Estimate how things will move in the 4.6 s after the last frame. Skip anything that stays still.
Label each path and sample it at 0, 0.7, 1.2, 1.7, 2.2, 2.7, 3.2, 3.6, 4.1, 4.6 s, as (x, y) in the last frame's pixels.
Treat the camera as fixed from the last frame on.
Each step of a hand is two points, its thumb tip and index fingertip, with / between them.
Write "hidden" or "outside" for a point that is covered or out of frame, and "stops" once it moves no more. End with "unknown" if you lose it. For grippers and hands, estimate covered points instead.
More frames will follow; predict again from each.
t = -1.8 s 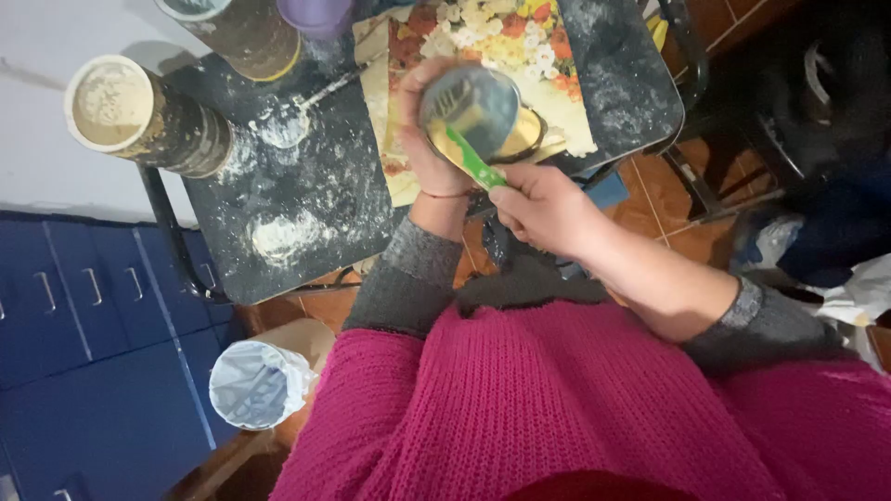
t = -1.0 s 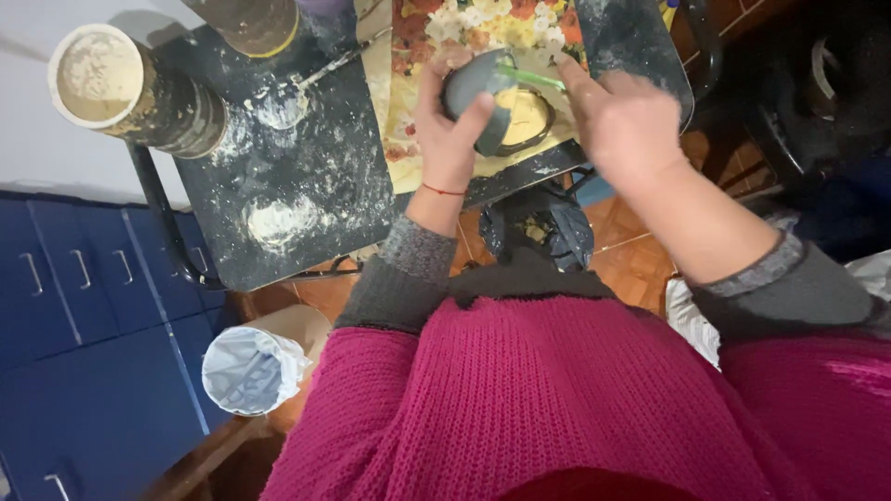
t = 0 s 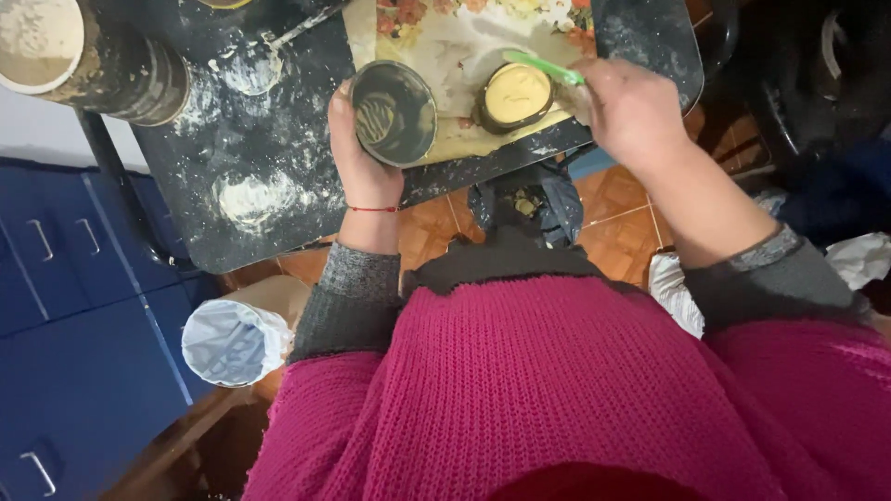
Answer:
small gray mixing bowl: (393, 114) (425, 120) (356, 228) (325, 153) (301, 149) stops
green plastic spatula: (548, 68) (541, 121) (442, 194) (401, 124) (467, 153) (366, 184) (253, 166) (284, 187) (306, 179) (306, 159)
tall white-rimmed canister of yellow powder: (84, 58) (84, 58) (84, 58) (84, 58) (84, 58) (92, 137) (149, 185) (164, 181) (168, 177) (150, 158)
left hand: (335, 101)/(358, 80) (383, 94)/(403, 79) (313, 213)/(339, 187) (314, 167)/(311, 143) (99, 112)/(18, 64) (124, 186)/(74, 153) (202, 242)/(163, 209) (219, 246)/(189, 209) (220, 242)/(193, 201) (199, 220)/(159, 176)
right hand: (581, 92)/(579, 78) (562, 140)/(544, 124) (449, 209)/(439, 215) (406, 148)/(395, 136) (460, 188)/(468, 183) (388, 229)/(395, 203) (267, 181)/(259, 161) (295, 178)/(297, 178) (332, 166)/(331, 169) (331, 196)/(317, 171)

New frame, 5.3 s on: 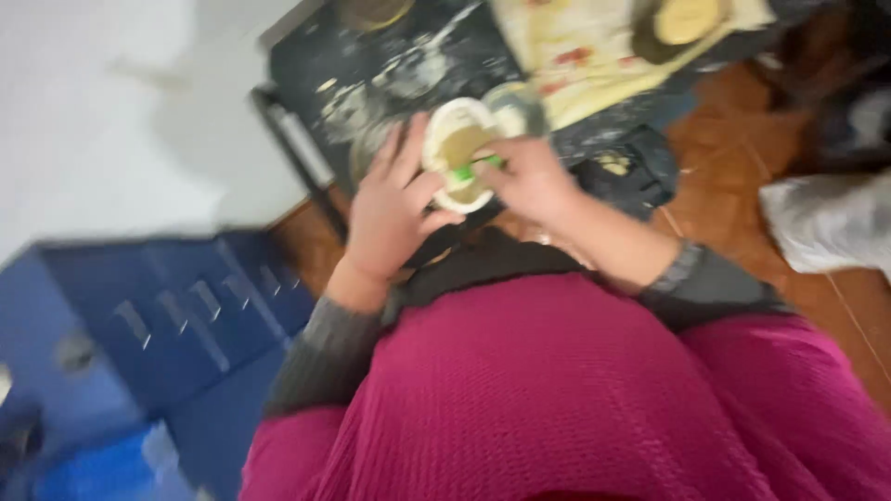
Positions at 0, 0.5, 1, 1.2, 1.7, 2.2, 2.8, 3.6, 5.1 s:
green plastic spatula: (472, 170) (494, 168) (587, 100) (565, 105) (473, 149) (476, 177) (552, 113) (477, 154) (529, 133)
tall white-rimmed canister of yellow powder: (434, 156) (436, 154) (429, 137) (425, 135) (436, 151) (443, 157) (435, 143) (436, 154) (410, 142)
left hand: (460, 219)/(437, 182) (456, 212)/(438, 175) (450, 198)/(422, 165) (445, 195)/(411, 166) (467, 211)/(437, 178) (480, 218)/(453, 188) (468, 199)/(437, 170) (467, 213)/(438, 182) (429, 200)/(393, 173)
right hand: (476, 170)/(473, 157) (492, 156)/(486, 159) (623, 95)/(615, 100) (594, 107)/(591, 99) (493, 158)/(488, 144) (497, 160)/(491, 168) (601, 104)/(594, 110) (491, 157)/(483, 147) (561, 142)/(553, 125)

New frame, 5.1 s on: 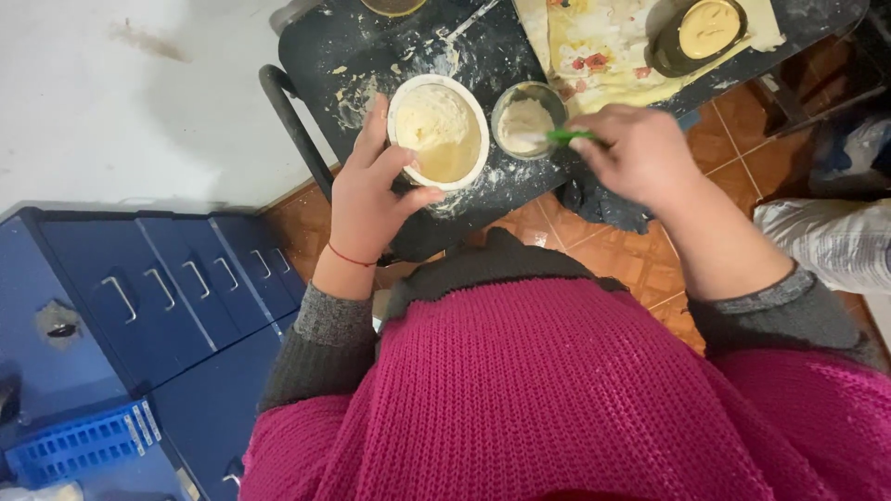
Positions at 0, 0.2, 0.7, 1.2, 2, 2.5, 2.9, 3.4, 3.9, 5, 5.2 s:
green plastic spatula: (555, 136) (555, 123) (561, 124) (564, 140) (552, 146) (552, 146) (552, 146) (552, 146) (552, 146) (547, 153) (577, 112)
tall white-rimmed canister of yellow powder: (425, 135) (424, 135) (385, 121) (286, 24) (291, 34) stops
purple plastic bowl: hidden hidden hidden hidden outside (578, 28) (585, 58) (581, 60) outside hidden hidden
left hand: (441, 196)/(407, 166) (440, 196)/(404, 167) (395, 170)/(356, 146) (303, 60)/(272, 57) (483, 165)/(473, 136) (492, 129)/(488, 107) (488, 145)/(480, 108) (480, 167)/(472, 127) (461, 170)/(464, 153) (497, 164)/(478, 119) (525, 164)/(493, 74)
right hand: (577, 146)/(570, 129) (580, 130)/(580, 114) (585, 121)/(587, 122) (566, 127)/(558, 125) outside (595, 88)/(604, 54) (601, 116)/(611, 84) (600, 117)/(607, 86) (569, 30)/(584, 14) (537, 186)/(537, 127) (568, 123)/(569, 107)

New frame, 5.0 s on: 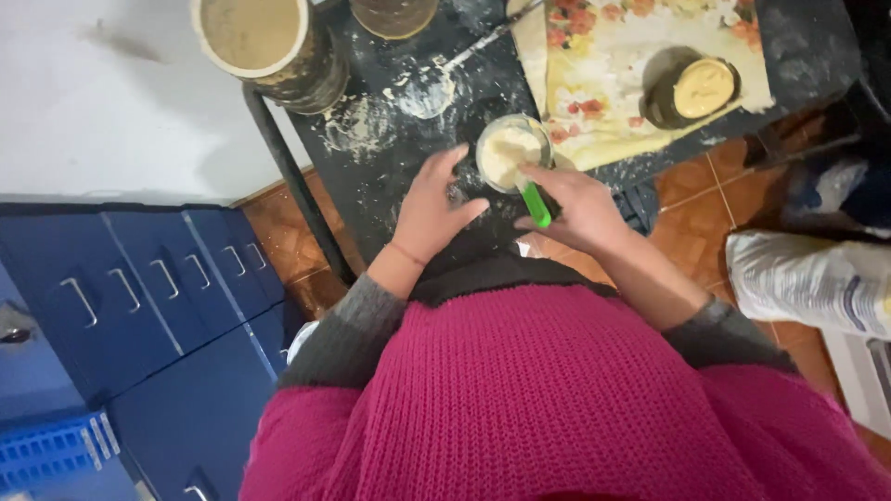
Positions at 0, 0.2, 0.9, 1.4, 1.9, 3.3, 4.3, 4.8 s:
green plastic spatula: (532, 199) (565, 164) (537, 161) (545, 134) (550, 131) (545, 183) stops
purple plastic bowl: hidden hidden hidden hidden hidden hidden (576, 37) (597, 115)
left hand: (481, 201)/(465, 154) (509, 203)/(484, 112) (521, 200)/(504, 111) (522, 198)/(503, 114) (522, 197)/(503, 114) (500, 202)/(506, 109) (446, 230)/(425, 175) (478, 235)/(472, 177)
right hand: (520, 226)/(524, 169) (555, 169)/(558, 153) (530, 168)/(521, 157) (530, 144)/(534, 132) (536, 144)/(536, 129) (573, 130)/(542, 109) (572, 105)/(594, 83) (590, 169)/(608, 136)

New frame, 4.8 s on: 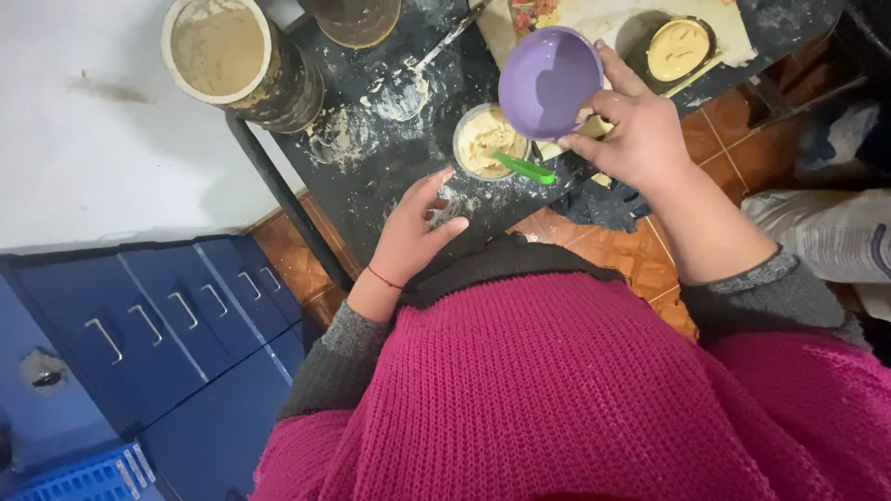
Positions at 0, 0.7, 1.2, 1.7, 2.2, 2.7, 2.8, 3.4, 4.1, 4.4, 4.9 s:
green plastic spatula: (522, 167) (522, 167) (522, 167) (522, 167) (522, 167) (522, 167) (522, 167) (522, 167) (531, 122) (535, 137) (543, 108)
purple plastic bowl: (551, 84) (534, 90) (534, 92) (531, 92) outside outside outside outside outside outside hidden
left hand: (464, 224)/(450, 168) (461, 227)/(449, 171) (461, 230)/(450, 176) (463, 229)/(450, 176) (454, 229)/(439, 176) (409, 243)/(382, 206) (406, 245)/(383, 208) (295, 207)/(306, 208) (499, 181)/(461, 92) (499, 180)/(472, 91) (504, 179)/(477, 91)
right hand: (567, 143)/(580, 107) (561, 145)/(577, 114) (565, 142)/(581, 117) (562, 143)/(581, 115) (527, 49)/(545, 35) outside outside (556, 166)/(538, 121) (524, 130)/(519, 109) (525, 149)/(520, 129) (536, 131)/(526, 112)

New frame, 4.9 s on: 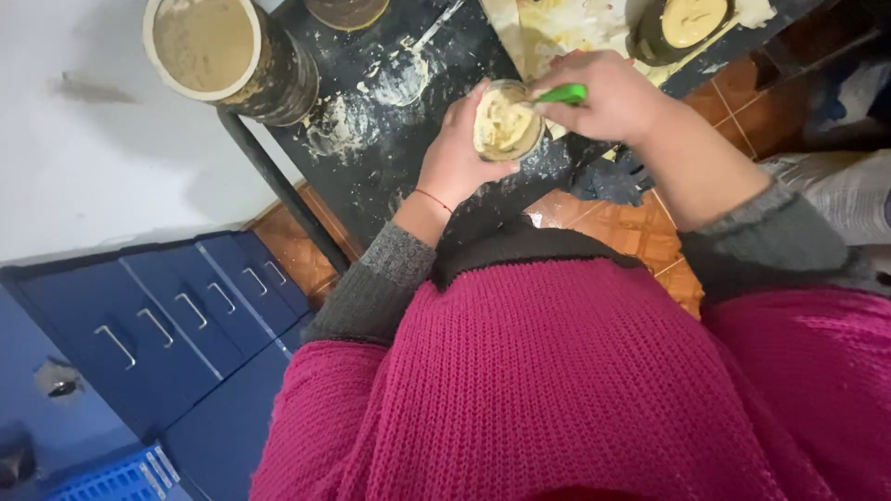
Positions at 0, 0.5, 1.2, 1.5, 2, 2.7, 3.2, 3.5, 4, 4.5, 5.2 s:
small gray mixing bowl: (507, 121) (507, 123) (506, 123) (503, 125) (487, 124) (490, 100) (487, 108) (487, 108) (487, 103) (485, 105) (508, 103)
green plastic spatula: (553, 96) (557, 109) (538, 149) (552, 90) (498, 111) (534, 80) (526, 101) (516, 88) (517, 101) (519, 115) (603, 111)
left hand: (513, 171)/(482, 81) (514, 167)/(485, 81) (513, 163)/(484, 84) (509, 178)/(484, 83) (435, 107)/(479, 74) (464, 80)/(476, 50) (443, 82)/(474, 66) (443, 81)/(476, 61) (445, 78)/(473, 66) (436, 72)/(473, 60) (459, 71)/(503, 63)
right hand: (546, 119)/(535, 101) (539, 124)/(535, 110) (521, 150)/(521, 134) (540, 91)/(545, 75) (533, 117)/(523, 97) (566, 90)/(551, 66) (547, 118)/(566, 106) (545, 96)/(549, 86) (542, 115)/(542, 106) (546, 116)/(563, 104) (635, 129)/(628, 108)

